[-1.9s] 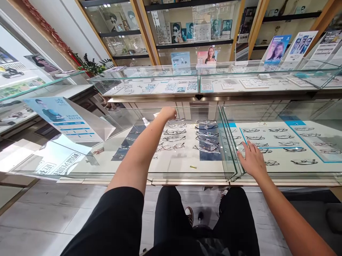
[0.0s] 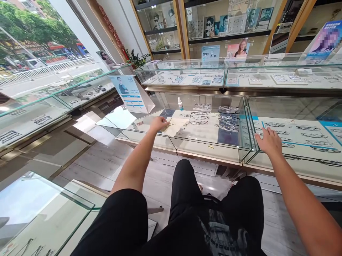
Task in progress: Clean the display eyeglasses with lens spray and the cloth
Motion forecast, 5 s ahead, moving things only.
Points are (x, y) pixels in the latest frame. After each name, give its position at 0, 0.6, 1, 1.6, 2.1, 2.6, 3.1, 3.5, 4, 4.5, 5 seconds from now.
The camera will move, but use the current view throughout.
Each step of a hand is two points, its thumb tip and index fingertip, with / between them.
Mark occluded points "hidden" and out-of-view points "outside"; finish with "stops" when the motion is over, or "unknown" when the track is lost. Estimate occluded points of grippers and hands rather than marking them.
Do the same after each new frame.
white display case drawer: (207, 159) (207, 159) (207, 159) (206, 157) (205, 156) (204, 159) (204, 165) (204, 171) stops
left hand: (169, 123)/(165, 123) (163, 120)/(161, 116) (168, 122)/(162, 116) (199, 152)/(198, 155) (201, 153)/(202, 156) (200, 159)/(201, 164) unknown

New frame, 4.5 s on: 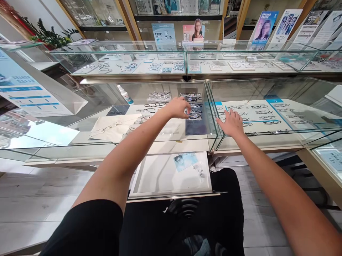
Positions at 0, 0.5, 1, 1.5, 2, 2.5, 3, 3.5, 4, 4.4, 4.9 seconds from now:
bunch of metal-framed eyeglasses: (194, 112) (194, 113) (199, 166) (201, 140) (202, 129) (201, 130) (202, 129) (197, 130) stops
left hand: (188, 117)/(188, 115) (188, 119)/(186, 119) (191, 170)/(189, 168) (196, 142)/(195, 142) (197, 130)/(197, 132) (200, 132)/(198, 132) (200, 131)/(198, 129) (200, 158)/(189, 163) (148, 152)/(142, 161) (79, 130)/(66, 134) (85, 125)/(56, 131)
right hand: (217, 118)/(225, 112) (217, 118)/(225, 111) (218, 117)/(226, 110) (217, 118)/(226, 110) (217, 118)/(226, 111) (218, 118)/(226, 111) (218, 118)/(225, 110) (218, 118)/(226, 111) (218, 118)/(226, 111) (218, 118)/(227, 111) (216, 109)/(218, 107)

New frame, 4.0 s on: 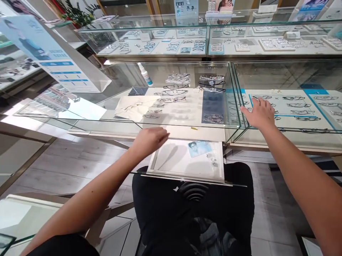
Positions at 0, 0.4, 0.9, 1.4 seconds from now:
left hand: (165, 134)/(159, 142) (103, 105)/(92, 108) (108, 101)/(85, 105) (108, 100)/(87, 101)
right hand: (241, 106)/(252, 99) (242, 106)/(252, 99) (241, 95)/(243, 93) (215, 89)/(215, 87)

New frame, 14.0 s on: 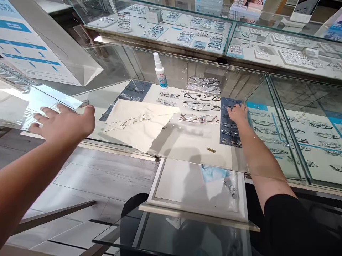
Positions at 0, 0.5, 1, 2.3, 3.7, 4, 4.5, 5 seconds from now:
cream cleaning cloth: (139, 122) (139, 122) (139, 122) (157, 78) (241, 111) stops
thin-framed eyeglasses: (198, 118) (198, 118) (198, 118) (198, 118) (198, 118) (213, 124) (221, 187) (196, 135)
left hand: (91, 104)/(56, 104) (91, 101)/(58, 102) (95, 102)/(60, 100) (149, 81)/(149, 71) (196, 115)/(194, 113) (206, 125)/(201, 124) (207, 180)/(204, 180) (189, 133)/(187, 133)
right hand: (229, 108)/(231, 113) (215, 120)/(216, 122) (209, 187)/(222, 190) (298, 133)/(296, 141) (301, 135)/(299, 142) (303, 135)/(300, 142) (304, 136)/(305, 143) (304, 137)/(304, 144)

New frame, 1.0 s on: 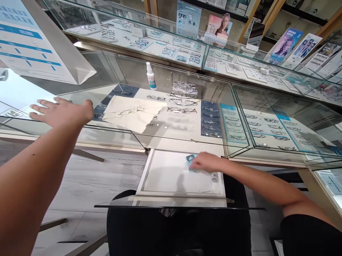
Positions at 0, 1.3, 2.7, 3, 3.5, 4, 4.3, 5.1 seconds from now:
cream cleaning cloth: (132, 113) (149, 80) (211, 107) stops
thin-framed eyeglasses: (182, 110) (182, 110) (182, 110) (190, 114) (200, 162) (180, 130) stops
left hand: (91, 98)/(54, 96) (143, 82)/(142, 76) (179, 110)/(177, 109) (185, 114)/(182, 115) (189, 159)/(187, 160) (174, 129)/(172, 130) stops
right hand: (191, 165)/(202, 167) (251, 122)/(251, 128) (253, 123)/(253, 128) (253, 122)/(253, 128) stops

